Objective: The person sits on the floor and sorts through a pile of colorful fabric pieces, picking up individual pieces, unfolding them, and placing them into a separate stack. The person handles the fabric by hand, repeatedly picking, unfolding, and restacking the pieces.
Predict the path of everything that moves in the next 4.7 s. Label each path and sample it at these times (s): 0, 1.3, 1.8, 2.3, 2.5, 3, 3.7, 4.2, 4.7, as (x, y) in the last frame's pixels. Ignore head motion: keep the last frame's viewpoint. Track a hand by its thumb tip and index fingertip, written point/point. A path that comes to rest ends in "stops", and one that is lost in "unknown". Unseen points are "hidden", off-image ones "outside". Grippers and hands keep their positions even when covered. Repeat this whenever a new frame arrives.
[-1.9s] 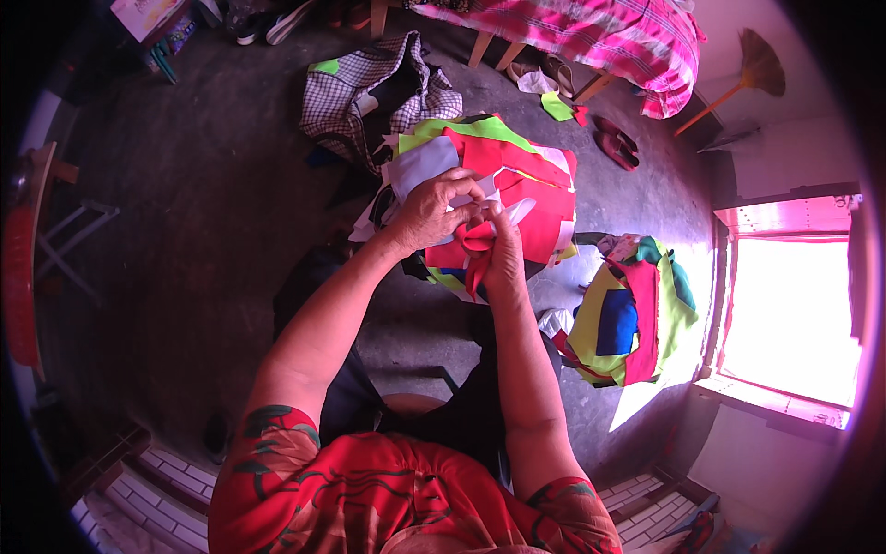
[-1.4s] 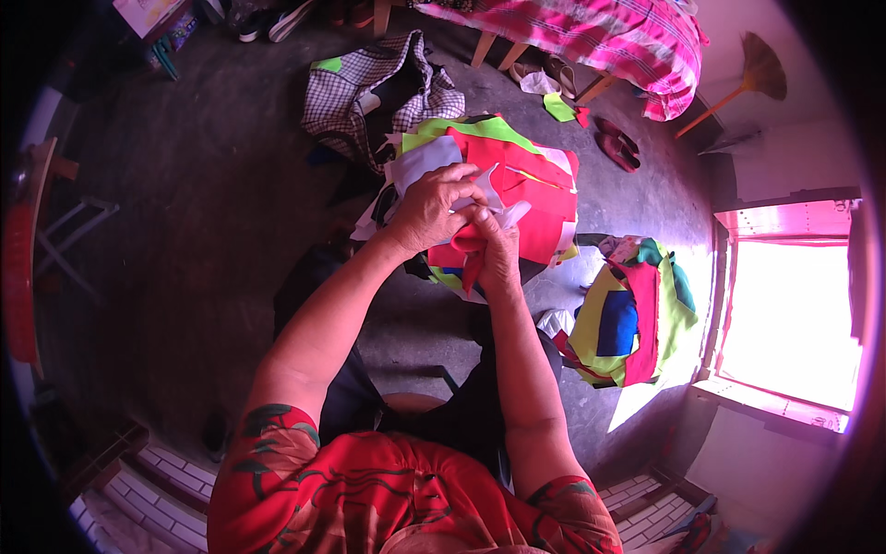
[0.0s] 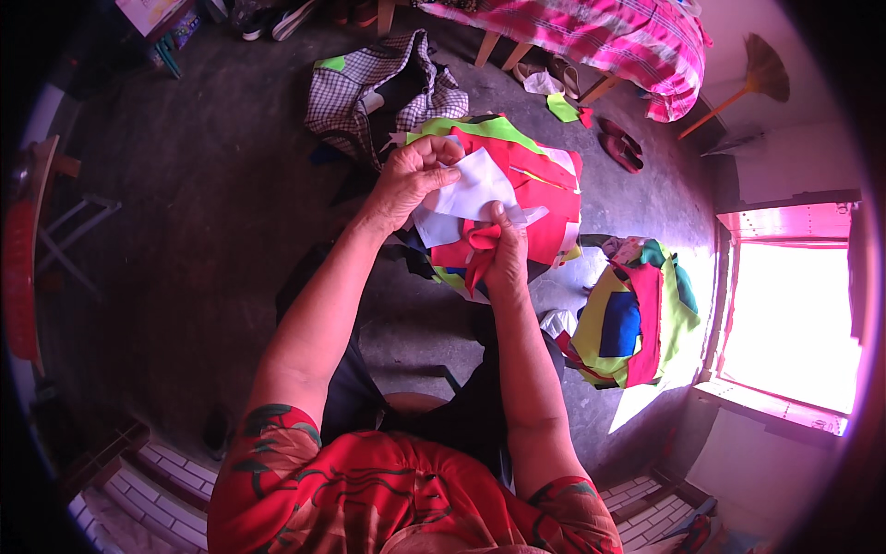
white fabric piece: (473, 187) (458, 139) (482, 136) stops
small red fabric piece: (480, 247) (501, 186) (520, 179) (544, 199) (513, 248) (491, 244) (478, 221) (441, 179) (447, 185)
white fabric piece: (526, 216) (517, 135) (537, 136) (583, 174) (555, 229) (511, 223) (521, 219) (515, 244) (494, 236)
left hand: (460, 175)/(459, 156) (424, 152)/(417, 131) (424, 155)/(420, 143) (437, 159)/(436, 149) (454, 172)/(453, 169) (493, 213)/(489, 210) (466, 181)/(471, 177) (431, 146)/(439, 141) (431, 149)/(448, 140)
right hand: (499, 202)/(493, 195) (497, 133)/(496, 146) (517, 139)/(521, 146) (561, 167)/(547, 163) (539, 213)/(523, 205) (526, 214)/(503, 209) (536, 216)/(512, 202) (543, 221)/(531, 220) (485, 226)/(485, 209)

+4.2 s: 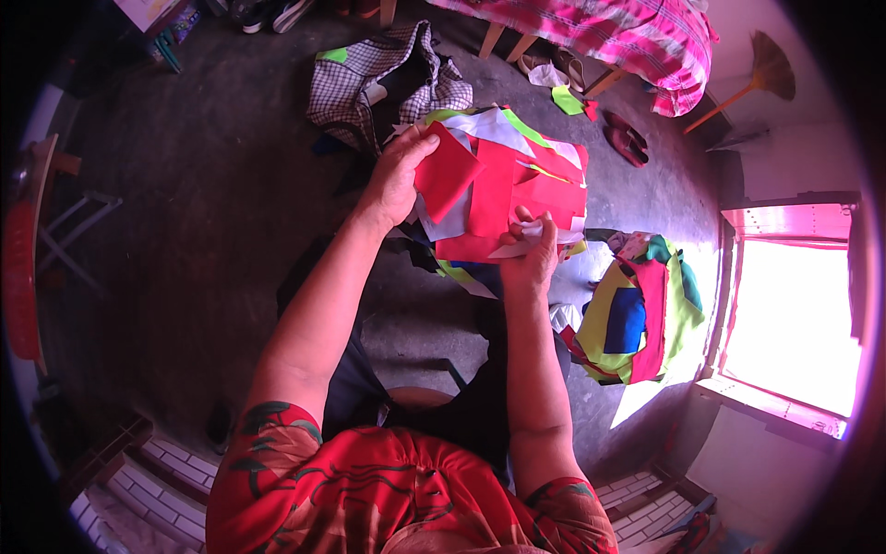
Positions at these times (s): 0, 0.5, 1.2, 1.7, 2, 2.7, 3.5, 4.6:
small red fabric piece: (446, 172) (452, 178) (475, 193) (543, 116) (540, 151) stops
white fabric piece: (521, 238) (500, 230) (531, 199) (585, 116) (577, 159) (540, 241) (505, 233) (472, 204)
left hand: (436, 138)/(444, 133) (436, 141)/(453, 132) (439, 149)/(438, 149) (447, 155)/(440, 152) (451, 161)/(442, 155) (483, 195)/(478, 194) (494, 218)/(488, 216) (457, 165)/(451, 153)
right hand: (549, 215)/(537, 214) (490, 220)/(491, 203) (517, 193)/(514, 200) (569, 111)/(572, 121) (565, 158)/(571, 168) (571, 219)/(548, 204) (543, 207)/(505, 186) (489, 226)/(482, 205)

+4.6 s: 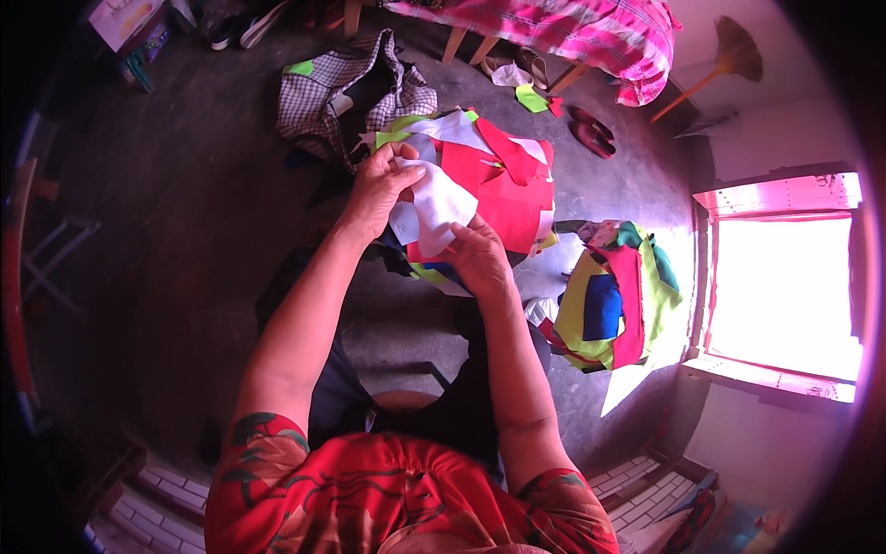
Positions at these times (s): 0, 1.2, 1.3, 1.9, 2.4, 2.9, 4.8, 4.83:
white fabric piece: (439, 205) (475, 198) (513, 186) (538, 168) stops
long crimson fabric piece: (630, 302) (630, 302) (630, 302) (630, 302) (630, 302) (630, 302) (652, 270) (655, 270)
blue fabric piece: (602, 306) (602, 306) (602, 306) (602, 306) (602, 306) (602, 306) (644, 306) (648, 305)
left hand: (422, 168)/(416, 158) (413, 152)/(409, 147) stops
right hand: (458, 226)/(450, 205) (498, 208)/(491, 194) (528, 191)/(523, 177) (541, 191)/(544, 185) (538, 198)/(557, 177) (531, 220)/(547, 201) (653, 299)/(652, 295) (662, 303)/(660, 298)

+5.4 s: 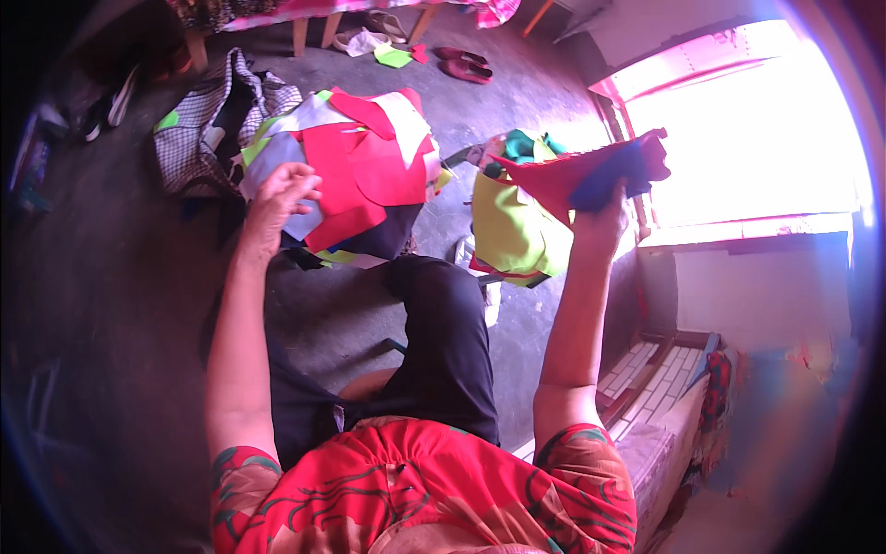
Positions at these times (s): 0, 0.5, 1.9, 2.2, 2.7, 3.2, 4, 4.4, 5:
long crimson fabric piece: (554, 177) (341, 256) (390, 213) (383, 199) (377, 199) stops
blue fabric piece: (611, 176) (385, 194) (447, 176) (434, 158) (429, 162) (451, 169) (362, 191) (345, 192) (355, 164)
left hand: (314, 177)/(314, 175) (359, 231)/(365, 199) (349, 229)/(353, 216) (342, 222)/(349, 210) (335, 221)/(339, 205) (334, 223)/(335, 207) (340, 180)/(344, 174) (322, 173)/(323, 167) (289, 169)/(277, 162)
right hand: (622, 180)/(608, 167) (404, 178)/(390, 169) (460, 166)/(460, 156) (453, 158)/(450, 145) (452, 154)/(447, 145) (472, 158)/(468, 151) (380, 170)/(368, 168) (361, 198)/(356, 182) (366, 155)/(363, 138)

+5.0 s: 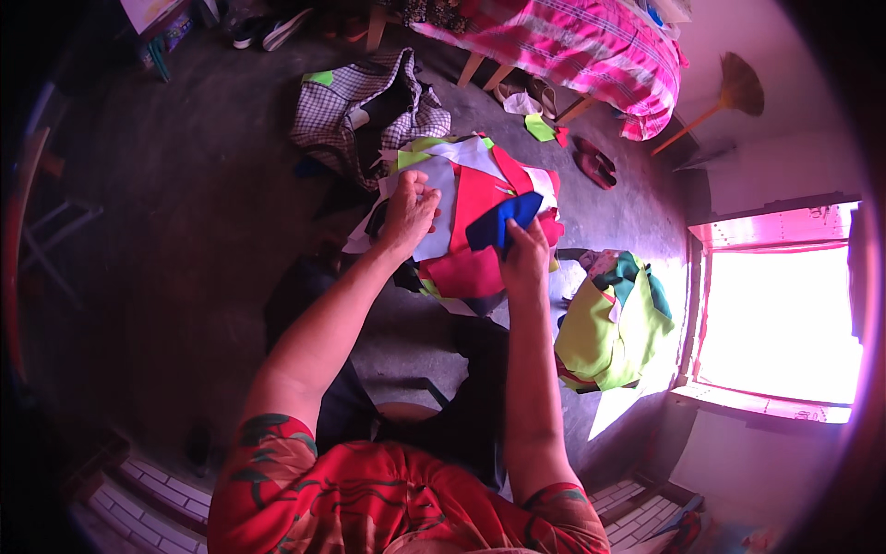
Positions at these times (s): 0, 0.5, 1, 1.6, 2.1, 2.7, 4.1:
blue fabric piece: (503, 222) (477, 168) (487, 166) stops
large lime green fabric piece: (641, 327) (641, 327) (641, 327) (641, 327) (641, 321) (647, 352) (704, 331)
bunch of lime green fabric scraps: hidden hidden hidden (649, 346) (646, 342) (633, 370) (655, 383)
left hand: (442, 193)/(430, 180) (438, 191)/(429, 180) (433, 188)/(430, 182) (438, 202)/(435, 196) (442, 202)/(438, 199) (441, 203)/(438, 202) (472, 230)/(469, 230)
right hand: (514, 219)/(516, 202) (497, 177)/(507, 166) (526, 253)/(529, 236) (615, 358)/(632, 350) (616, 343)/(626, 334) (662, 362)/(660, 355) (731, 342)/(723, 321)

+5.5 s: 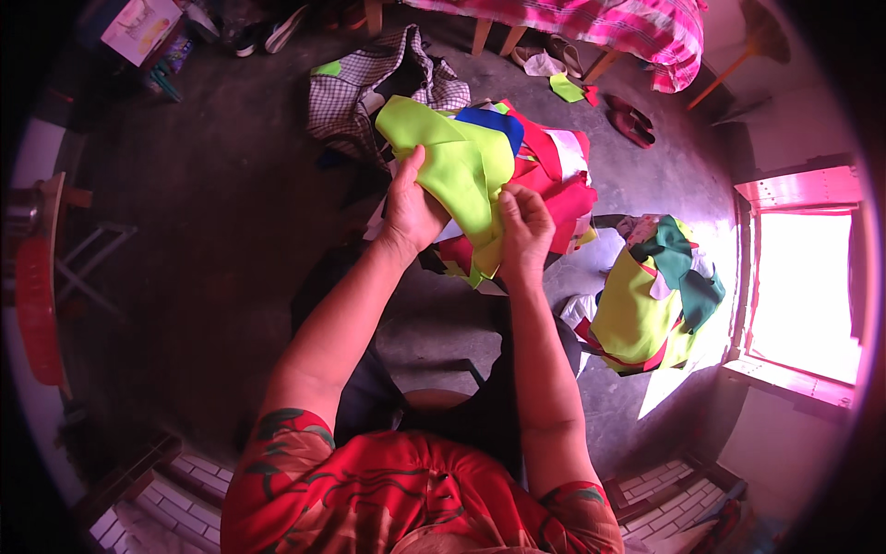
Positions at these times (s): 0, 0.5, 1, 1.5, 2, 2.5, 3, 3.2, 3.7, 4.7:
large lime green fabric piece: (446, 159) (477, 172) (484, 181) (466, 183) (431, 164) (449, 185) (434, 188) (426, 183) (446, 180) (434, 177)
bunch of lime green fabric scraps: (486, 247) (493, 246) (479, 245) (521, 211) (498, 239) (486, 249) (541, 204) (556, 211) (563, 211) (581, 214)
left hand: (418, 145)/(452, 138) (473, 186)/(488, 177) (485, 197)/(498, 186) (439, 156)/(466, 156) (384, 131)/(422, 122) (417, 141)/(450, 133) (423, 162)/(426, 140) (412, 157)/(412, 128) (428, 171)/(414, 144) (487, 231)/(511, 212)
right hand: (505, 194)/(507, 189) (533, 187)/(527, 177) (504, 192)/(511, 202) (552, 197)/(559, 205) (545, 186)/(517, 189) (516, 193)/(505, 179) (583, 191)/(572, 182) (605, 198)/(595, 187) (614, 202)/(605, 198) (632, 212)/(620, 202)

